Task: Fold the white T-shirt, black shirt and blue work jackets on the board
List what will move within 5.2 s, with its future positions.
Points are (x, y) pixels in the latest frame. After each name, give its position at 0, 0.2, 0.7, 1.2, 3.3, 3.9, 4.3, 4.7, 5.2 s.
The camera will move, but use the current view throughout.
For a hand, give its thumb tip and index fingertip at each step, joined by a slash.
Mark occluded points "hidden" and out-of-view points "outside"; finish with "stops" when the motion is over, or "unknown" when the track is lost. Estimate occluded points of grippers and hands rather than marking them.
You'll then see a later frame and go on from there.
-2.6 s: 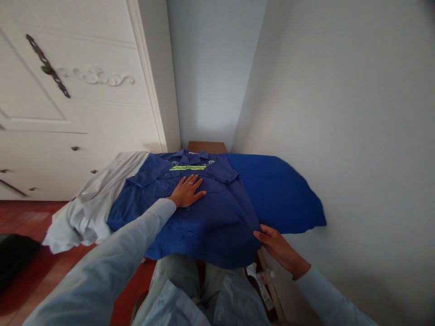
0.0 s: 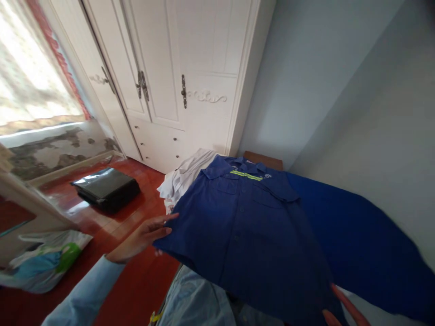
blue work jacket with neon stripes: hidden (240, 226) (238, 226) (247, 175) (248, 177) (248, 179) (243, 181) (244, 186) (242, 185)

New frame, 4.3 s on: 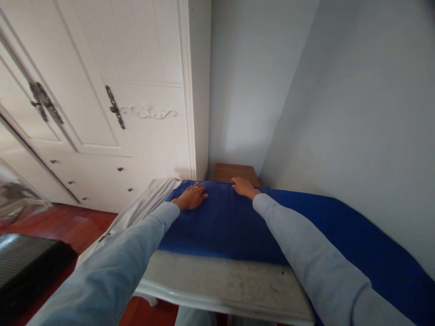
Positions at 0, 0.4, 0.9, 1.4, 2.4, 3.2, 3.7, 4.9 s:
left hand: (206, 195)/(206, 189) (202, 184)/(201, 181) (198, 180)/(199, 183) (198, 173)/(199, 175) (195, 203)/(191, 194) (186, 204)/(178, 194) unknown
right hand: (233, 186)/(230, 184) (241, 191)/(239, 188) (246, 191)/(242, 187) (249, 186)/(247, 186) (243, 201)/(243, 192) (246, 236)/(241, 219) (274, 229)/(272, 211) (292, 260)/(288, 235)

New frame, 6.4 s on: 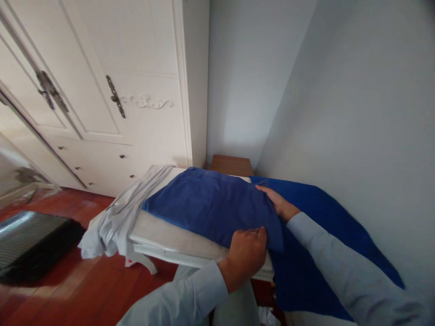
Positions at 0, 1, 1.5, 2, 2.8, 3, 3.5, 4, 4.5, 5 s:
blue work jacket with neon stripes: (216, 206) (231, 224) (233, 219) (276, 216) (322, 244) (310, 240) (306, 244) (315, 237) stops
left hand: (262, 243)/(265, 231) (145, 213)/(146, 215) (166, 196)/(168, 197) unknown
right hand: (255, 189)/(251, 193) (257, 194)/(252, 191) (256, 192)/(250, 190) (328, 188)/(316, 181) (423, 259)/(419, 261) (391, 257)/(386, 262) (374, 275)/(354, 269) (309, 277)/(313, 283) (303, 282)/(308, 286) (301, 291)/(295, 306)

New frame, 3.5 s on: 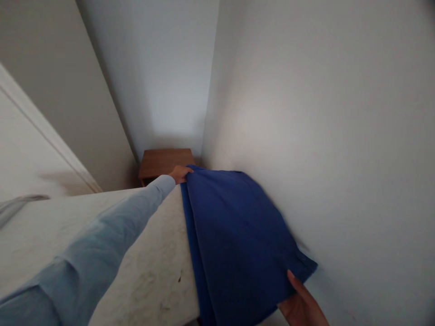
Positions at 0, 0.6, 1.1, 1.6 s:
blue work jacket with neon stripes: (241, 243) (246, 247) (243, 249) (244, 252)
left hand: (196, 172)/(194, 170) (205, 210)/(198, 210) (204, 232)/(199, 223) (205, 223)/(199, 201)
right hand: (288, 267)/(275, 258) (237, 322)/(244, 312) outside/(240, 316) outside

